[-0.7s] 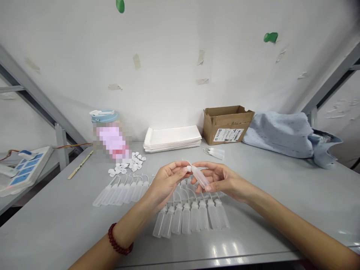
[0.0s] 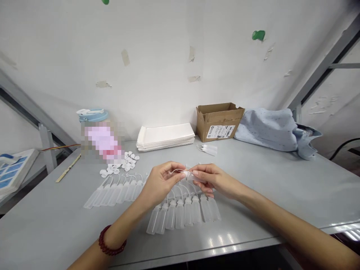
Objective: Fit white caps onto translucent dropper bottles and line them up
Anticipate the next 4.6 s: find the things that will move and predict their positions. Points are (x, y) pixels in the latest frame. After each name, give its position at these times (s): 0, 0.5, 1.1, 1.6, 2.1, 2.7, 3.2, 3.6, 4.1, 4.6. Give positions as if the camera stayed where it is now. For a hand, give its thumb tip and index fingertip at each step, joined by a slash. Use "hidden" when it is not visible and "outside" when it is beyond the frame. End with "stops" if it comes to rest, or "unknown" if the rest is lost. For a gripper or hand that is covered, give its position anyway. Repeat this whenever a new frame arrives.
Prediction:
left hand: (187, 173)/(186, 172) (189, 175)/(184, 164) (190, 175)/(190, 178) (189, 176)/(192, 179) (190, 179)/(190, 177) (191, 182)/(192, 180) (188, 177)/(186, 178) (187, 172)/(187, 176) (188, 182)/(192, 182) (187, 174)/(187, 188)
right hand: (192, 173)/(190, 180) (195, 170)/(195, 180) (192, 175)/(194, 185) (192, 179)/(188, 185) (192, 178)/(191, 187) (193, 178)/(197, 188) (194, 174)/(193, 178) (193, 174)/(191, 175) (195, 173)/(204, 186) (195, 178)/(193, 179)

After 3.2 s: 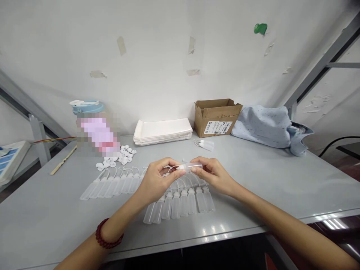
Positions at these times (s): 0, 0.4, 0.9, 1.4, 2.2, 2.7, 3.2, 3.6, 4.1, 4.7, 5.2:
translucent dropper bottle: (193, 167) (192, 165) (192, 171) (195, 168) (207, 144) (209, 148) (212, 144) (207, 146) stops
translucent dropper bottle: hidden hidden hidden hidden (211, 174) (211, 174) (211, 174) (211, 174) (214, 168) (209, 158) (198, 163)
white cap: (182, 167) (181, 165) (184, 171) (184, 168) (199, 144) stops
white cap: hidden hidden hidden hidden hidden hidden hidden hidden (143, 152) (175, 159) (180, 163)
left hand: (184, 170)/(182, 171) (183, 165)/(183, 169) (185, 174)/(188, 175) (184, 167)/(183, 180) (156, 151)/(157, 147) (133, 148)/(135, 147) (131, 159)/(131, 159) (130, 160)/(127, 166) (145, 153)/(143, 153) (179, 160)/(176, 160) (183, 163)/(183, 163)
right hand: (190, 167)/(189, 171) (190, 167)/(187, 168) (191, 166)/(200, 178) (191, 170)/(189, 172) (205, 144)/(202, 144) (204, 150)/(207, 148) (207, 144)/(207, 141) (213, 181)/(205, 164) (219, 180)/(210, 165) (206, 162)/(202, 156) (193, 164)/(193, 162)

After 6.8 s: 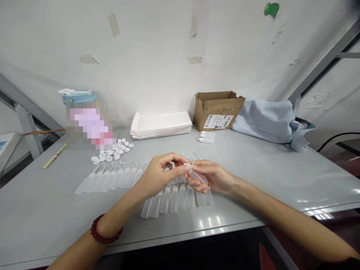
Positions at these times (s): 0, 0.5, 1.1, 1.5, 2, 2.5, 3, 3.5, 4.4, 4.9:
translucent dropper bottle: (195, 175) (192, 172) (190, 167) (193, 167) (189, 159) (191, 162) (192, 162) (193, 163) (208, 137) (209, 135)
white cap: (187, 167) (184, 169) (184, 164) (186, 167) (178, 160) (182, 163) (183, 163) (182, 163) (202, 135) (202, 134)
left hand: (189, 166)/(190, 167) (183, 174)/(189, 165) (187, 166)/(186, 164) (186, 170)/(188, 167) (180, 159)/(180, 162) (184, 164)/(184, 164) (182, 164)/(186, 163) (184, 164)/(183, 164) (128, 150)/(126, 153) (144, 148)/(143, 149)
right hand: (189, 165)/(188, 177) (186, 170)/(188, 181) (189, 170)/(184, 166) (189, 168)/(191, 160) (193, 162)/(189, 156) (194, 156)/(195, 163) (192, 153)/(200, 170) (193, 164)/(190, 165) (210, 140)/(208, 136) (216, 181)/(200, 159)

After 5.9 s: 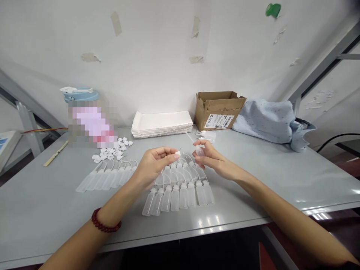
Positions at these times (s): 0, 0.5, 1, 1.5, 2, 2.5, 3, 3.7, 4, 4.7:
translucent dropper bottle: (200, 152) (190, 164) (191, 165) (191, 167) (192, 169) (192, 169) (192, 171) (192, 169) (194, 166) (190, 158)
white cap: (178, 154) (184, 156) (185, 159) (185, 161) (186, 163) (186, 166) (185, 167) (185, 168) (184, 165) (182, 158)
left hand: (181, 155)/(178, 154) (185, 157)/(188, 155) (186, 159)/(186, 161) (187, 163)/(188, 164) (187, 163)/(189, 164) (185, 167)/(190, 163) (185, 167)/(187, 156) (186, 167)/(185, 174) (186, 165)/(186, 167) (178, 163)/(181, 160)
right hand: (198, 159)/(193, 147) (186, 173)/(185, 160) (187, 172)/(188, 161) (191, 173)/(190, 162) (191, 174)/(189, 163) (189, 175)/(189, 165) (187, 177)/(188, 166) (187, 177)/(184, 159) (188, 171)/(191, 151) (196, 154)/(195, 161)

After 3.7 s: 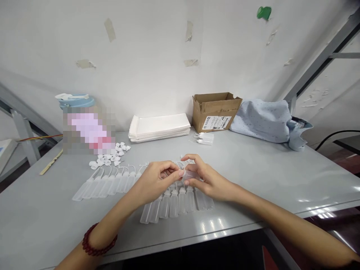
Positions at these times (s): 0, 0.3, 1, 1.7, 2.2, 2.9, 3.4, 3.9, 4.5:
translucent dropper bottle: (190, 173) (193, 170) (188, 162) (197, 146) (198, 147) (192, 150) (190, 160) (189, 161) (187, 164)
white cap: (183, 173) (181, 169) (179, 163) (189, 147) (189, 146) (185, 150) (182, 162) (180, 161) (180, 166)
left hand: (184, 172)/(183, 179) (184, 170)/(184, 172) (176, 168)/(178, 165) (71, 114)/(72, 118) (96, 144)/(89, 142) (112, 135)/(115, 137) (184, 163)/(185, 166) (181, 163)/(183, 163) (178, 169)/(184, 165)
right hand: (185, 182)/(181, 163) (186, 175)/(188, 155) (193, 158)/(193, 165) (205, 143)/(203, 151) (204, 143)/(202, 150) (199, 147)/(197, 152) (193, 156)/(192, 159) (193, 158)/(191, 160) (191, 162)/(192, 165)

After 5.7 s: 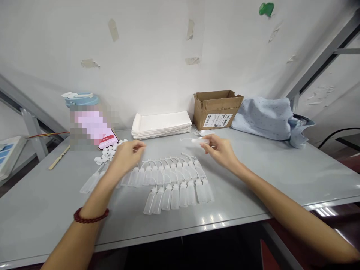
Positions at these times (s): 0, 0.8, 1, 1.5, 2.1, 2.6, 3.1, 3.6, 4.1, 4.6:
translucent dropper bottle: (200, 170) (200, 170) (200, 170) (200, 170) (200, 170) (200, 170) (200, 169) (200, 167) (198, 158) (200, 151)
white cap: (194, 141) (201, 141) (201, 140) (201, 139) (201, 139) (201, 139) (201, 139) (201, 139) (201, 139) hidden
white cap: hidden hidden hidden (135, 150) (139, 149) (139, 149) (139, 149) (139, 149) (140, 147) (156, 148)
left hand: (145, 148)/(147, 149) (120, 159)/(121, 157) (121, 158)/(122, 157) (136, 150)/(136, 147) (140, 150)/(139, 148) (141, 150)/(139, 148) (142, 150)/(139, 148) (141, 149)/(139, 148) (142, 149)/(140, 147) (161, 150)/(160, 146)
right hand: (201, 144)/(202, 142) (208, 142)/(212, 140) (208, 142)/(210, 141) (206, 166)/(198, 158) (206, 175)/(195, 160) (208, 169)/(198, 157) (204, 179)/(194, 161) (203, 174)/(195, 161) (202, 167)/(195, 153) (203, 159)/(193, 143)

